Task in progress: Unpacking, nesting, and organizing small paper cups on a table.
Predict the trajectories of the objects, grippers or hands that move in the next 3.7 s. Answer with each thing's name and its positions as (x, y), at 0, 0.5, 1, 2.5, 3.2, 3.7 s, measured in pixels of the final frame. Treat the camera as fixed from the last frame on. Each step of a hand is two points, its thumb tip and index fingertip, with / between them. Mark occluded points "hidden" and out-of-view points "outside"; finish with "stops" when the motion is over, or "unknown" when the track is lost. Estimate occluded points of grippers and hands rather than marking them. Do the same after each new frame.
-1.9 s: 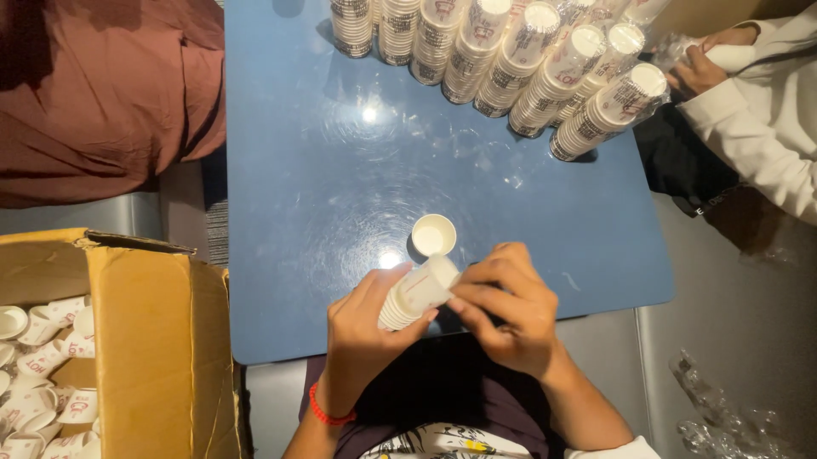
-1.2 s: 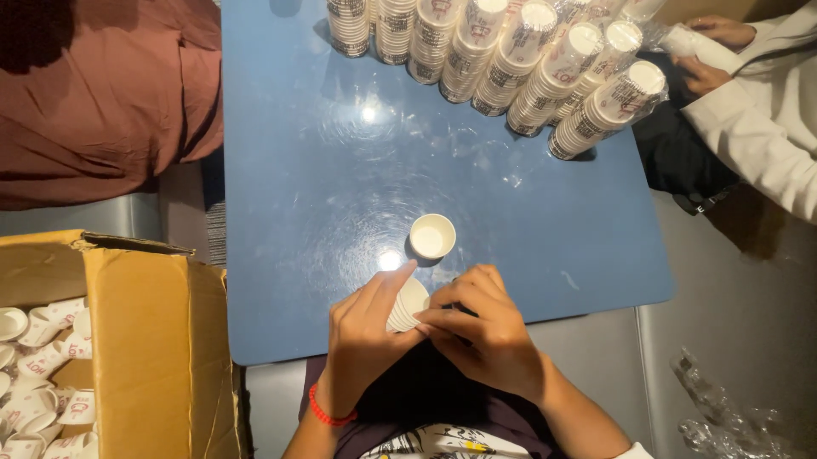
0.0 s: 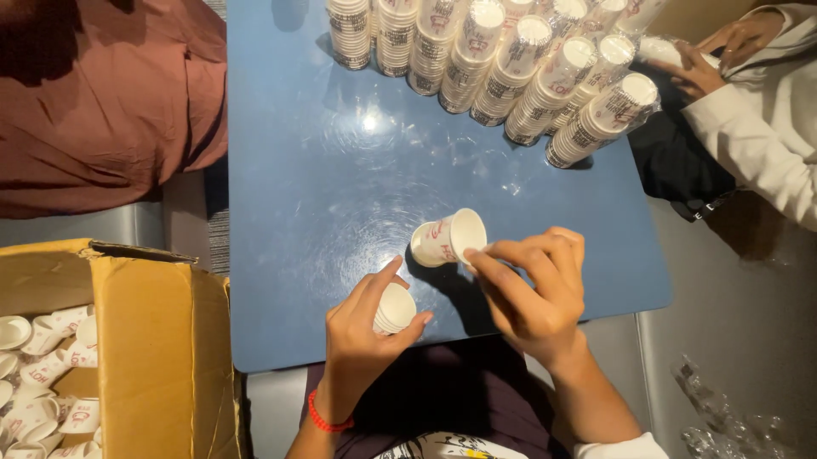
short stack of paper cups: (392, 310) (406, 310) (383, 306) (409, 309) (394, 307) (401, 314)
left hand: (431, 311)/(399, 259) (422, 310)/(412, 260) (418, 303)/(393, 253) (433, 318)/(422, 264) (427, 307)/(409, 268) (439, 311)/(409, 268)
right hand: (474, 267)/(473, 249) (418, 337)/(415, 323) (492, 249)/(493, 239) (435, 330)/(438, 319) (460, 277)/(465, 257) (474, 314)/(469, 300)

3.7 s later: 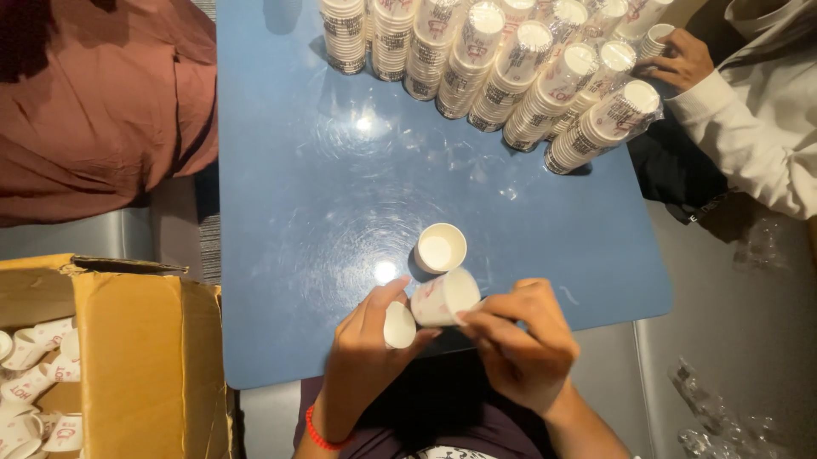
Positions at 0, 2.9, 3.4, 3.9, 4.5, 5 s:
bunch of white printed paper cups: hidden hidden hidden (12, 416) (489, 314) (331, 274)
right hand: (473, 327)/(468, 314) (478, 276)/(486, 245) (484, 277)/(495, 244) (496, 308)/(511, 282) (499, 321)/(519, 292) (479, 266)/(479, 257)

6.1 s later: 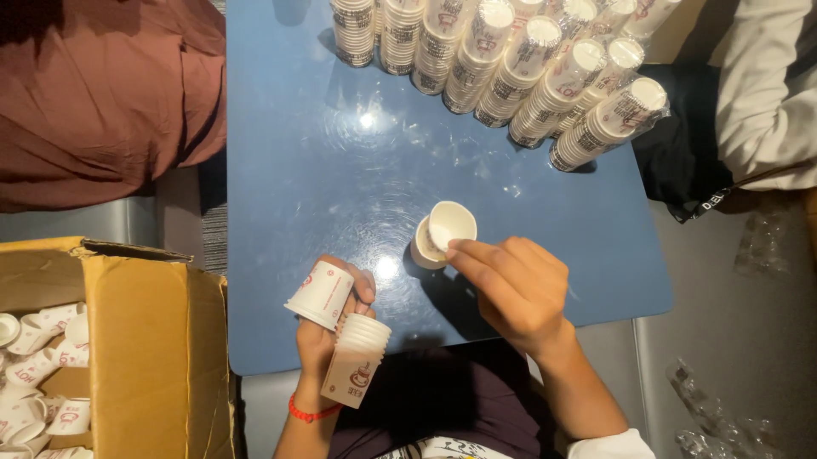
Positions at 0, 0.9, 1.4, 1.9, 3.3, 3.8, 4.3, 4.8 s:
bunch of white printed paper cups: (342, 331) (392, 312) (396, 301) (376, 290) (365, 284) (376, 291) (365, 284) (374, 290)
left hand: (325, 279)/(344, 288) (373, 297)/(344, 237) (409, 337)/(399, 284) (389, 310)/(372, 275) (386, 305)/(368, 269) (393, 314)/(380, 279) (380, 301)/(369, 269) (395, 316)/(382, 276)
right hand: (478, 257)/(463, 247) (429, 346)/(442, 339) (419, 337)/(422, 331) (501, 321)/(496, 320) (481, 268)/(467, 256) (405, 327)/(401, 318) (505, 249)/(484, 240) (404, 326)/(398, 315)

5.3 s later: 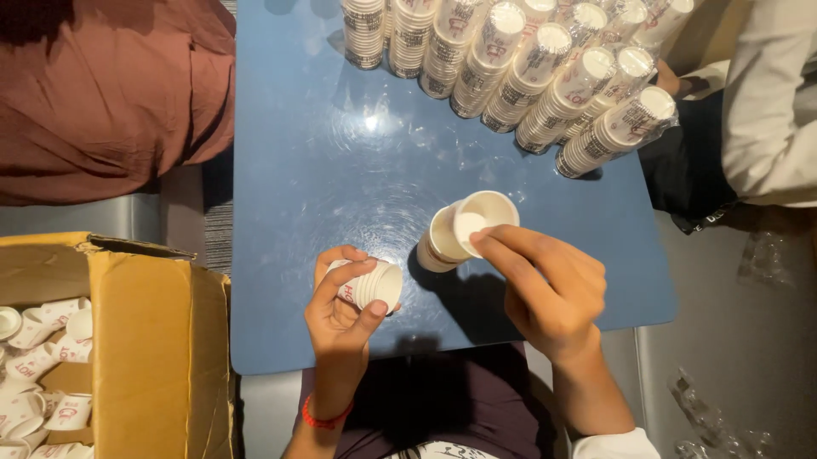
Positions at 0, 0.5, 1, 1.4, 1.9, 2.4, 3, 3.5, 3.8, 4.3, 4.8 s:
bunch of white printed paper cups: (369, 283) (382, 289) (376, 286) (381, 290) (366, 281) (374, 284) (376, 297) (380, 304) (389, 299) (380, 304) (376, 297)
white paper cup: hidden hidden hidden hidden hidden hidden (423, 306) (431, 308) (503, 229) hidden hidden
left hand: (385, 298)/(378, 267) (392, 317)/(391, 276) (388, 299)/(385, 269) (392, 303)/(390, 273) (372, 287)/(377, 262) (377, 290)/(384, 265) (376, 294)/(392, 273) (391, 314)/(386, 289) (392, 305)/(387, 284) (394, 310)/(391, 284) (387, 299)/(387, 276)
right hand: (513, 252)/(486, 235) (403, 330)/(399, 316) (542, 255)/(530, 246) (417, 317)/(415, 302) (528, 292)/(526, 281) (480, 297)/(473, 287) (421, 330)/(417, 322) (440, 337)/(444, 328) (505, 254)/(507, 245) (415, 339)/(414, 322) (484, 253)/(463, 227)

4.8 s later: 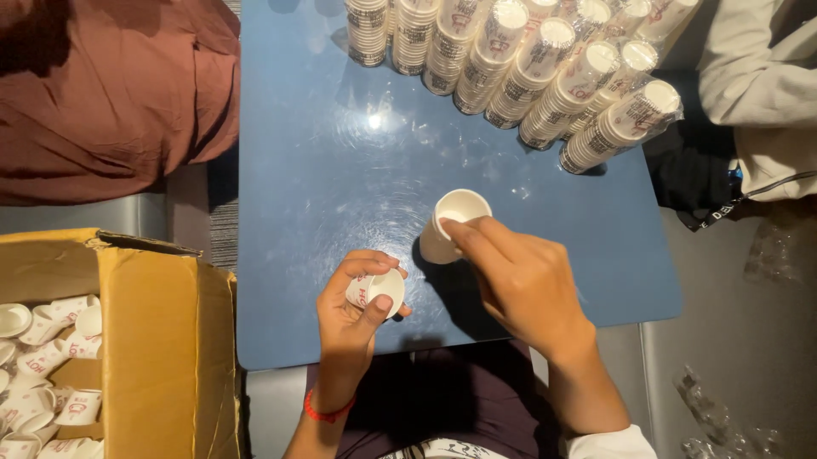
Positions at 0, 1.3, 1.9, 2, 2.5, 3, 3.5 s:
tall stack of nested paper cups: (452, 229) (464, 254) (386, 271) (385, 271) (382, 272) (387, 277) (394, 277)
left hand: (388, 294)/(389, 271) (453, 292)/(432, 229) (346, 252)/(405, 249) (345, 252)/(405, 249) (347, 256)/(403, 251) (353, 259)/(396, 246) (354, 263)/(402, 250)
right hand: (483, 247)/(462, 221) (518, 246)/(498, 240) (434, 383)/(416, 355) (459, 386)/(439, 363) (636, 427)/(639, 431) unknown

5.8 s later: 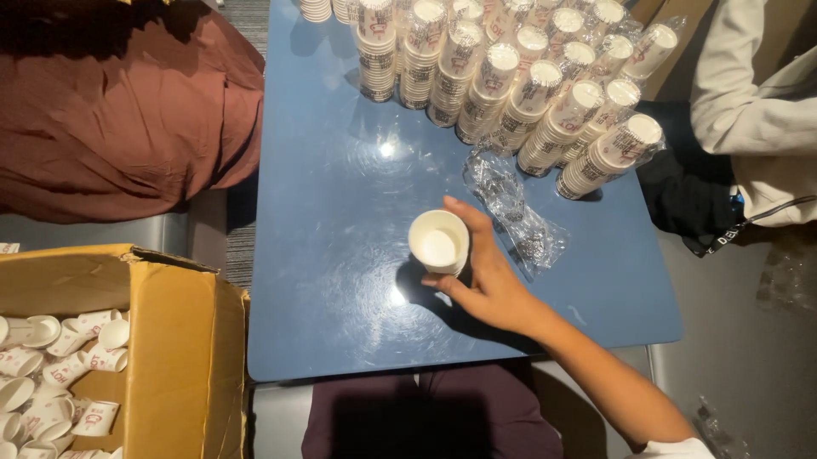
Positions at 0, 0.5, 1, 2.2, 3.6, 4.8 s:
tall stack of nested paper cups: (439, 245) (456, 253) (456, 253) (485, 304) (531, 364) (499, 280)
clear printed plastic sleeve: (513, 212) (513, 212) (513, 212) (513, 212) (473, 227) (498, 286)
right hand: (428, 287)/(435, 213) (462, 306)/(523, 232) (506, 307)/(546, 260) (518, 335)/(492, 286) (568, 377)/(547, 347) (514, 314)/(552, 292)

